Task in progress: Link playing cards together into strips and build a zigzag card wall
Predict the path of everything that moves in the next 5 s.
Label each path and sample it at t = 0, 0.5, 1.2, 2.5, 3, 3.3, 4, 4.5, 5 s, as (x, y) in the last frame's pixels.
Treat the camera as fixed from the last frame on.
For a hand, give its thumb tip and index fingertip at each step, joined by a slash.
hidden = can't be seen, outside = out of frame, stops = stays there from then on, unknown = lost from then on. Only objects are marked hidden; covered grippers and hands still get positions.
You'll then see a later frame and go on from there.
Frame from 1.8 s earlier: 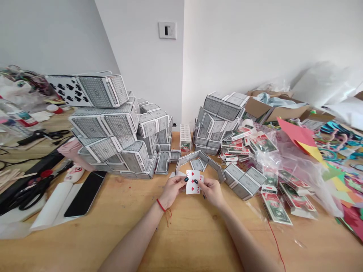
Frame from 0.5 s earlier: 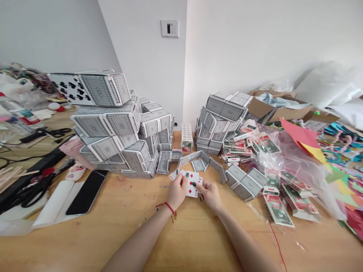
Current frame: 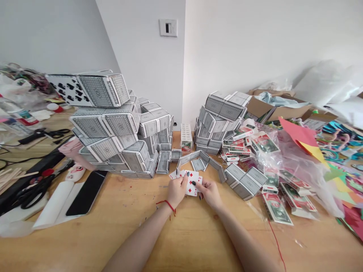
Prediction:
left hand: (189, 176)/(185, 190) (191, 179)/(185, 188) (187, 180)/(188, 182) (191, 184)/(189, 191) (191, 185)/(190, 191) (192, 186)/(192, 192) (194, 186)/(192, 192) (191, 182)/(188, 189) (192, 183)/(190, 190)
right hand: (195, 183)/(198, 191) (197, 180)/(198, 187) (199, 182)/(197, 187) (203, 182)/(200, 178) (204, 181)/(201, 177) (205, 180)/(203, 180) (204, 182)/(201, 179) stops

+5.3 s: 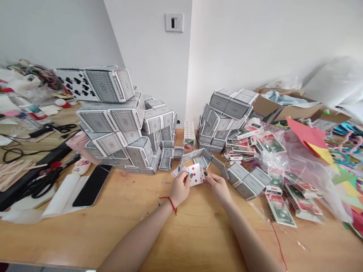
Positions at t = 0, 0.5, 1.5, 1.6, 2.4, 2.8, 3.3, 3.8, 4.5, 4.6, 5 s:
pair of diamond playing cards folded into a link: (195, 175) (196, 180) (193, 187) (193, 186) (195, 182) (195, 182) (195, 182) (195, 182) stops
left hand: (190, 177)/(187, 184) (192, 180)/(187, 187) (196, 177)/(194, 177) (196, 177)/(194, 177) (190, 177)/(193, 175) (190, 178)/(194, 173) (191, 177)/(193, 169) (190, 177)/(193, 170) (192, 177)/(195, 172) (192, 177)/(195, 173) (190, 178)/(194, 176)
right hand: (205, 175)/(199, 177) (201, 180)/(202, 182) (193, 184)/(197, 189) (194, 184)/(198, 188) (201, 177)/(202, 178) (201, 177)/(200, 175) (202, 177)/(199, 171) (202, 177)/(199, 172) (202, 178)/(198, 175) stops

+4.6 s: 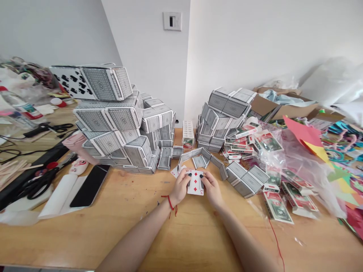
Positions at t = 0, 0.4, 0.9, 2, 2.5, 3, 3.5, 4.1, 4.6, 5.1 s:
pair of diamond playing cards folded into a link: (196, 182) (195, 184) (195, 184) (191, 183) (190, 184) (196, 172) (195, 178) (194, 178) (193, 181) (193, 184)
left hand: (191, 176)/(194, 172) (189, 177)/(193, 175) (189, 178)/(193, 177) (195, 178)/(195, 178) (192, 177)/(191, 183) (193, 176)/(192, 174) (191, 176)/(192, 176) (189, 176)/(191, 178) (186, 177)/(191, 175) (186, 178)/(190, 181)
right hand: (201, 177)/(197, 174) (200, 179)/(196, 176) (200, 178)/(199, 178) (195, 180)/(197, 183) (193, 182)/(195, 184) (202, 175)/(204, 176) (202, 176)/(199, 169) (200, 176)/(200, 177) (198, 178)/(196, 177) (199, 179)/(196, 178)

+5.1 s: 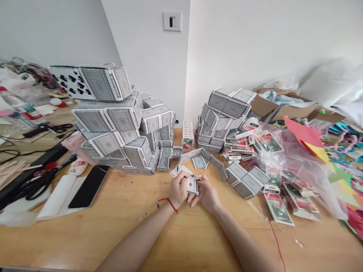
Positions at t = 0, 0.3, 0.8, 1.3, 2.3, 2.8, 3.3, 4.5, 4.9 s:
pair of diamond playing cards folded into a link: (192, 185) (193, 188) (194, 184) (196, 186) (193, 179) (193, 176) (195, 182) (199, 176) (198, 176)
left hand: (185, 179)/(190, 182) (189, 180)/(191, 185) (192, 178)/(196, 177) (194, 179)/(198, 177) (190, 176)/(194, 172) (187, 177)/(189, 164) (190, 176)/(194, 170) (198, 185)/(195, 185) (196, 186)/(195, 186)
right hand: (198, 180)/(196, 178) (194, 180)/(188, 183) (196, 180)/(191, 178) (196, 180)/(191, 180) (195, 179)/(195, 177) (200, 177)/(198, 175) (199, 180)/(195, 178) (205, 173)/(204, 172) (204, 173)/(203, 172)

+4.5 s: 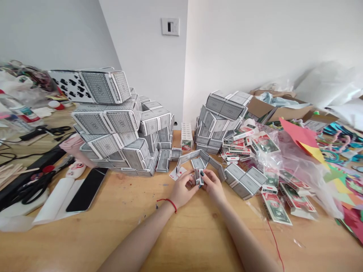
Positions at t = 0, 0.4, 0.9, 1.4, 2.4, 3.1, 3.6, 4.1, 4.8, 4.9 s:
left hand: (198, 186)/(195, 186) (195, 187)/(195, 188) (193, 188)/(195, 190) (193, 190)/(195, 191) (195, 180)/(194, 184) (196, 186)/(195, 170) (196, 190)/(196, 174) (192, 186)/(192, 173) stops
right hand: (204, 174)/(203, 173) (203, 174)/(202, 173) (200, 177)/(199, 172) (199, 179)/(197, 174) (196, 185)/(203, 169) (199, 183)/(201, 168) (199, 185)/(197, 170) (198, 179)/(193, 182) (198, 178)/(196, 184) (199, 178)/(196, 184)

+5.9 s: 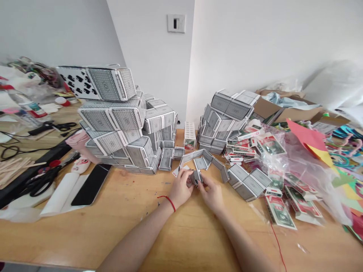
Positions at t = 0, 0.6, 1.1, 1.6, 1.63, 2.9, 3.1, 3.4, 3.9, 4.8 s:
pair of diamond playing cards folded into a link: (195, 178) (196, 178) (197, 177) (194, 181) (194, 181) (196, 180) (196, 180) (199, 176) (196, 164) (196, 164)
loose face-up red playing cards: (178, 171) (178, 171) (178, 171) (178, 171) (178, 171) (182, 174) (182, 174) (183, 175) (186, 178) (188, 181)
left hand: (192, 185)/(195, 174) (192, 184)/(196, 174) (192, 184)/(198, 172) (194, 180)/(194, 176) (194, 181)/(194, 177) (193, 180)/(192, 191) (193, 180)/(190, 189) (192, 181)/(190, 188) (185, 188)/(179, 172) (182, 188)/(179, 176)
right hand: (198, 183)/(197, 175) (200, 183)/(198, 176) (200, 181)/(198, 174) (195, 185)/(197, 181) (195, 185)/(198, 182) (200, 179)/(198, 178) (200, 179)/(198, 178) (205, 174)/(202, 175) (190, 189)/(191, 177) (198, 191)/(194, 176)

